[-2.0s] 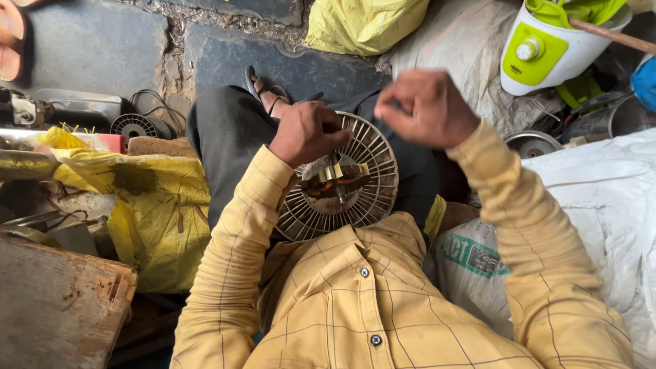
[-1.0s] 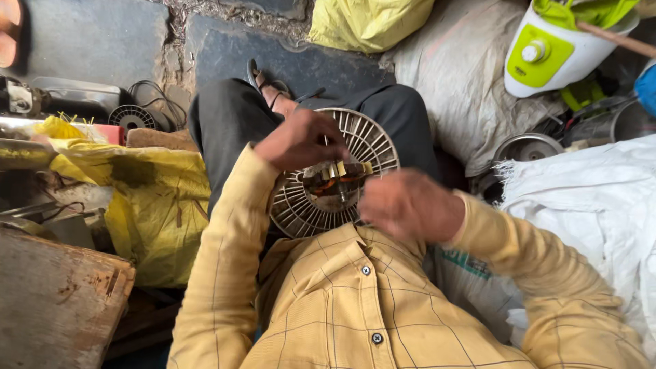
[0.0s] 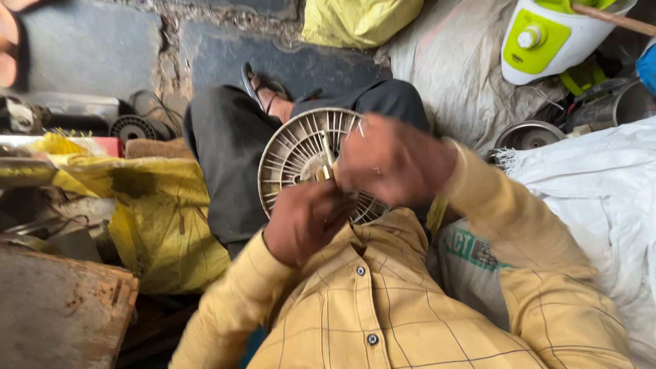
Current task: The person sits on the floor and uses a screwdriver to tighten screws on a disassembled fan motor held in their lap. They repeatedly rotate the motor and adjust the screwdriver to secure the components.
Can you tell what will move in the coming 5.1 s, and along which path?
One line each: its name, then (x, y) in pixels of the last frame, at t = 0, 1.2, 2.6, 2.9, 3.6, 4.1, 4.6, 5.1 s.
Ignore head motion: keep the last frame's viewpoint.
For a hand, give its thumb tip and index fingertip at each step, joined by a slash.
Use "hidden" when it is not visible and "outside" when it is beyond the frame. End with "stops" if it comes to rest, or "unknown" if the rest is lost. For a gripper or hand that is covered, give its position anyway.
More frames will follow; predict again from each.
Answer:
left hand: (346, 197)/(343, 194) (333, 191)/(327, 189) (339, 152)/(339, 146) (339, 204)/(339, 194) (346, 185)/(340, 180) (351, 147)/(341, 140) (340, 202)/(338, 198) (342, 145)/(339, 140)
right hand: (347, 179)/(348, 179) (333, 117)/(339, 114) (359, 205)/(376, 199) (341, 167)/(343, 162) (365, 206)/(367, 201) (369, 101)/(380, 98) (335, 153)/(338, 151) (363, 200)/(379, 197)

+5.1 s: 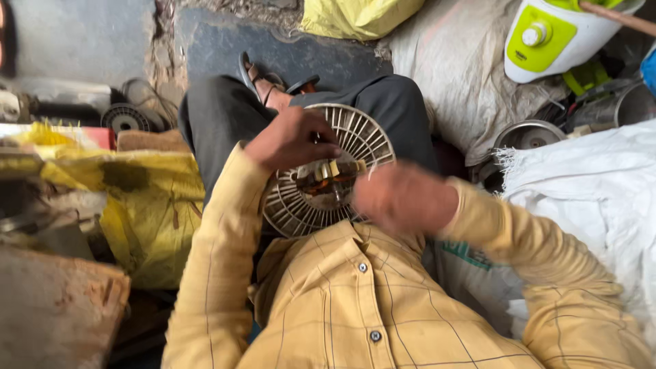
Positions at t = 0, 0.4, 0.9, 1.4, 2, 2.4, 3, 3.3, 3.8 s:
left hand: (340, 142)/(338, 136) (330, 202)/(332, 186) (325, 193)/(320, 188) (334, 145)/(333, 140) (333, 149)/(322, 145) (335, 186)/(325, 182) (335, 152)/(333, 142) (335, 202)/(336, 193) (337, 142)/(336, 133)
right hand: (361, 198)/(377, 195) (352, 195)/(357, 185) (329, 123)/(331, 119) (362, 186)/(374, 186) (361, 88)/(367, 90) (353, 200)/(355, 195) (361, 193)/(365, 190) (338, 165)/(346, 165) (364, 174)/(372, 174)

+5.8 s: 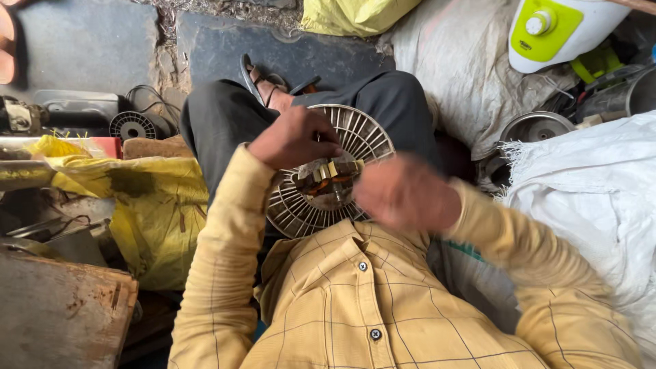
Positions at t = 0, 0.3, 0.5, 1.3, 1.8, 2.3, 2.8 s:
left hand: (336, 144)/(334, 139) (338, 201)/(336, 197) (327, 178)/(319, 176) (331, 178)/(321, 177) (337, 155)/(336, 147) (337, 146)/(325, 142) (341, 171)/(340, 164)
right hand: (362, 189)/(377, 189) (346, 169)/(349, 170) (332, 107)/(339, 103) (331, 108)/(337, 104) (367, 223)/(376, 223) (363, 85)/(366, 83) (368, 211)/(374, 209)

